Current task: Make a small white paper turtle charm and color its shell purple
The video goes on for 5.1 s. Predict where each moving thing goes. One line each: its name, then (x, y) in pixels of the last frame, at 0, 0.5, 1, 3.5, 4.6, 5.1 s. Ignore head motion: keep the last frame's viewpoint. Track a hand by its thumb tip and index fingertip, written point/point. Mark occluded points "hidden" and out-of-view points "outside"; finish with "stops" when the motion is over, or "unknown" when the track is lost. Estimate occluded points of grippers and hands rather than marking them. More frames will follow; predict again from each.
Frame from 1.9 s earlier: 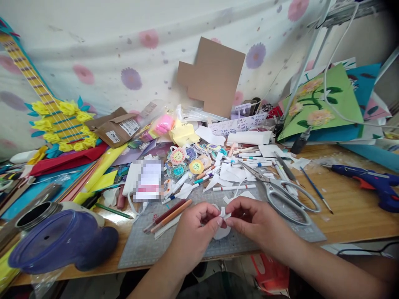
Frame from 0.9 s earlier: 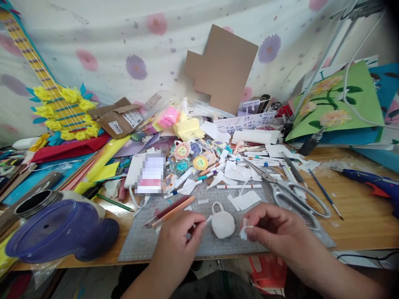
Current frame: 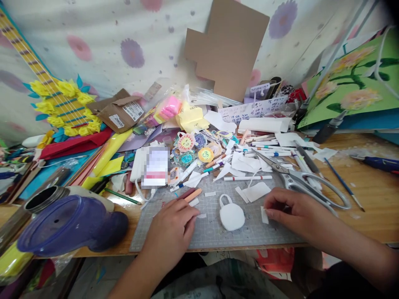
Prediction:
small white paper strip: (264, 215) (258, 215) (235, 234) (264, 220) stops
left hand: (193, 216)/(201, 216) (198, 218)/(203, 212) (235, 220)/(238, 234) (200, 216)/(207, 211) unknown
right hand: (266, 210)/(267, 216) (258, 210)/(260, 214) (239, 228)/(242, 235) unknown

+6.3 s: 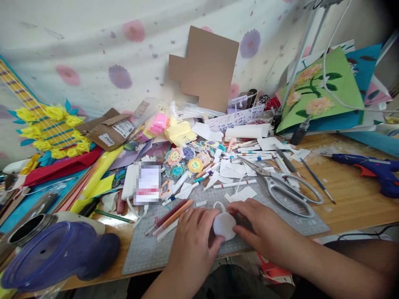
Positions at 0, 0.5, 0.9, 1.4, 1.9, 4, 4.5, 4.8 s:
white paper turtle charm with loop: (224, 225) (223, 227) (234, 236) (223, 232) (219, 226) (216, 231) (210, 224) (208, 222)
blue hot glue gun: (368, 165) (368, 165) (368, 165) (368, 165) outside hidden hidden (381, 158)
left hand: (216, 236)/(220, 217) (227, 235)/(222, 236) (237, 241)/(236, 240) (233, 236)/(230, 232) (225, 229)/(222, 224) (225, 244)/(223, 236) (216, 227)/(215, 229) unknown
right hand: (239, 227)/(226, 213) (252, 222)/(246, 213) (257, 226)/(255, 228) (385, 155)/(377, 162) outside unknown

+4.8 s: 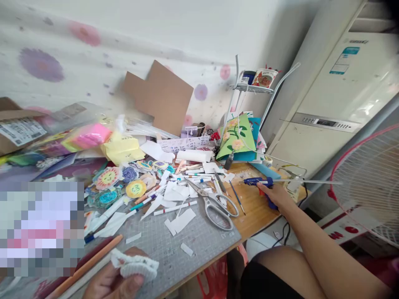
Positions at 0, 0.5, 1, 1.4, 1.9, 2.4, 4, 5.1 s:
white paper turtle charm with loop: (136, 267) (131, 267) (139, 270) (154, 279) (153, 291) (155, 287) (143, 265) (144, 267)
blue hot glue gun: (263, 184) (245, 200) stops
thin blue paintbrush: (238, 198) (238, 198) (238, 198) (238, 198) (238, 198) (238, 198) hidden (197, 250)
small white paper strip: (186, 249) (186, 249) (182, 254) (174, 267) (164, 282) (169, 277) (155, 249) (154, 247)
right hand: (258, 187)/(260, 186) (220, 226)/(219, 222) (188, 252)/(188, 260) (179, 265)/(183, 264) (169, 283)/(172, 289) (179, 278)/(172, 282) unknown

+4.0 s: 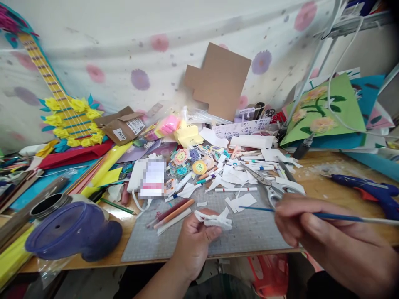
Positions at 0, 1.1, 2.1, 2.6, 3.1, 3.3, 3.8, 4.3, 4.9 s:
white paper turtle charm with loop: (216, 222) (217, 223) (213, 220) (229, 226) (231, 270) (180, 228) (162, 214) (175, 219) (206, 215)
thin blue paintbrush: hidden (276, 224) (286, 227) (277, 212) (256, 241) (250, 223) (203, 234) (223, 218) (304, 193)
small white paper strip: (224, 213) (223, 211) (223, 206) (245, 214) (228, 244) (171, 211) hidden hidden hidden
small white paper strip: hidden hidden hidden (195, 226) (195, 226) (195, 226) (193, 233) (203, 228) (203, 228)
left hand: (223, 229)/(216, 220) (220, 223)/(218, 220) (214, 215)/(214, 209) (233, 223)/(233, 216) (226, 256)/(220, 246) (176, 220)/(175, 218) (158, 214)/(154, 217) (171, 219)/(172, 213) (208, 214)/(202, 207)

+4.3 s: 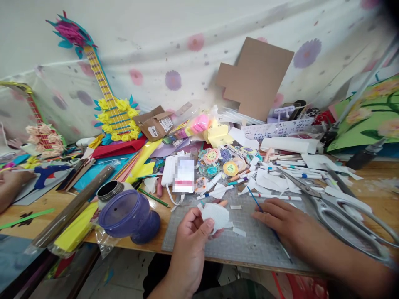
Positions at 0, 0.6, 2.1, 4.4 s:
white paper turtle charm with loop: (215, 217) (250, 218) (246, 207) (218, 204)
thin blue paintbrush: (269, 224) (370, 210) (395, 221) (395, 221)
left hand: (212, 216)/(211, 211) (255, 218)/(243, 209) (242, 208)/(236, 208) (216, 205)/(212, 206)
right hand: (274, 222)/(250, 216) (384, 198)/(349, 199) unknown

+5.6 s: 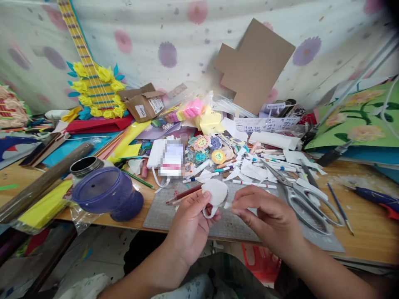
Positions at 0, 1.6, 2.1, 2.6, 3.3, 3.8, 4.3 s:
white paper turtle charm with loop: (215, 192) (226, 187) (236, 196) (243, 198) (244, 200) (238, 198) (241, 204)
thin blue paintbrush: (340, 208) (348, 206) (355, 218) (374, 249) (344, 260) (306, 232) (283, 216)
small white paper strip: (228, 205) (243, 196) (255, 205) hidden hidden (254, 214) (253, 220)
left hand: (211, 192)/(210, 196) (224, 189)/(219, 186) (235, 196)/(230, 197) (242, 198)/(236, 203) (244, 199)/(239, 204) (235, 196)/(230, 199) (240, 203)/(232, 201)
right hand: (234, 208)/(232, 211) (330, 197)/(328, 193) unknown

